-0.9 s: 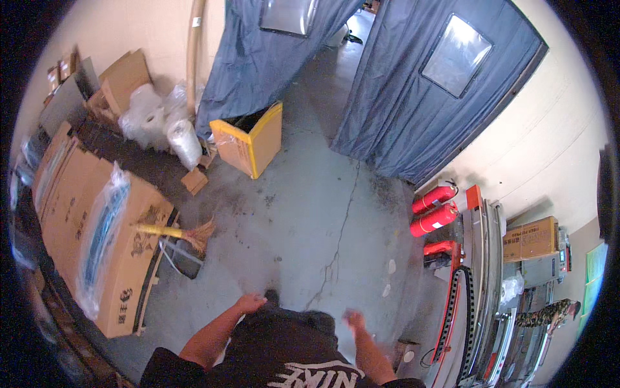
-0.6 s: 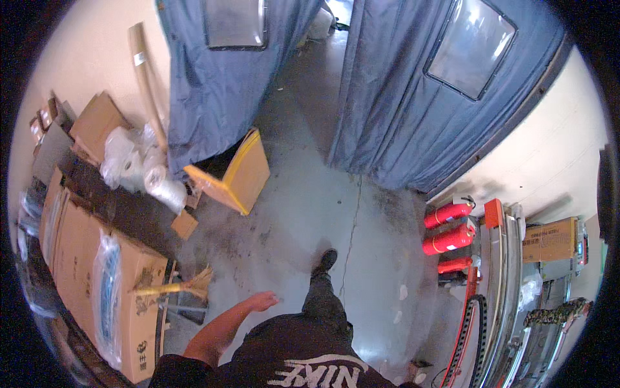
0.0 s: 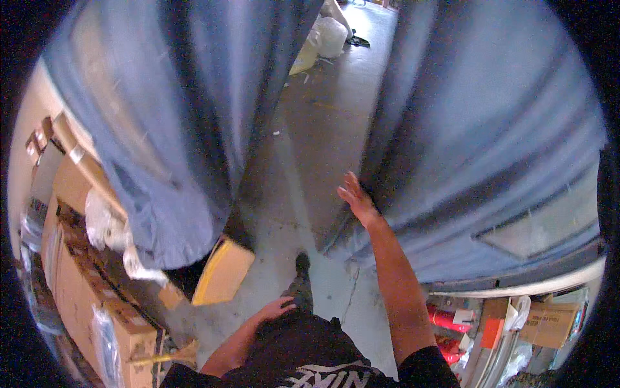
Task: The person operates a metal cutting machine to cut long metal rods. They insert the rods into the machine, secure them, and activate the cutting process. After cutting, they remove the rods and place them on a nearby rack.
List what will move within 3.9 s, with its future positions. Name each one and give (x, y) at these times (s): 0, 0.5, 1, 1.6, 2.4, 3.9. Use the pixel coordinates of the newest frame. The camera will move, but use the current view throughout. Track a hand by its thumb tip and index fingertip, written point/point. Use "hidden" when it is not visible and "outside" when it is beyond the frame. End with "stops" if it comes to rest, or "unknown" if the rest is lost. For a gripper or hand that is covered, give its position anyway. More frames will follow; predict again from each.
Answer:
blue fabric curtain with window: (475, 160) (461, 258) hidden hidden hidden hidden
left hand: (295, 310)/(292, 301) (300, 168)/(296, 168) (317, 150)/(314, 157) (362, 62)/(358, 64) (396, 39)/(393, 41) (411, 22)/(411, 24)
right hand: (341, 194)/(350, 177) (441, 200)/(440, 203) (413, 64)/(399, 61) (407, 121)/(408, 125) (414, 65)/(414, 67) (424, 51)/(423, 51)

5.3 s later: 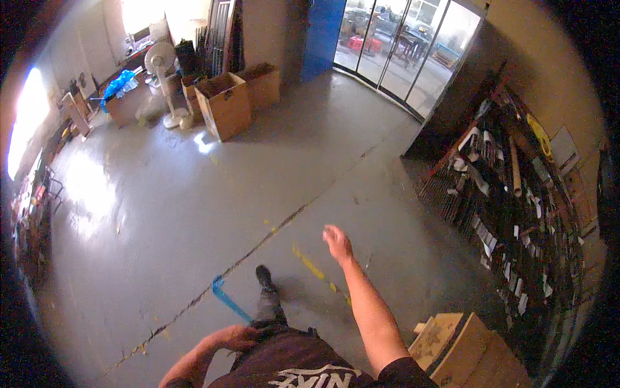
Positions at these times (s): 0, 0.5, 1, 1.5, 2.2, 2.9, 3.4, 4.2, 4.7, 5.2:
clear plastic door curtain panel: (380, 43) (380, 43) (380, 43) (380, 43) (380, 43) (380, 21) (367, 29) (369, 19) stops
clear plastic door curtain panel: (409, 52) (409, 52) (409, 52) (409, 52) (409, 52) (430, 43) (428, 45) (397, 34) (378, 28) (378, 28)
left hand: (254, 346)/(259, 337) (263, 203)/(267, 207) (322, 119)/(322, 122) (341, 83)/(343, 86) (377, 60)/(375, 62) (394, 43)/(395, 43) (378, 33)/(375, 29) (375, 55)/(374, 57) (383, 49)/(380, 50) (376, 49)/(374, 49)
right hand: (324, 233)/(325, 228) (355, 267)/(357, 272) (363, 146)/(365, 149) (373, 118)/(374, 122) (397, 73)/(399, 75) (400, 41)/(401, 41) (422, 49)/(428, 51) (400, 75)/(400, 77) (407, 64)/(407, 65) (392, 56)/(391, 58)

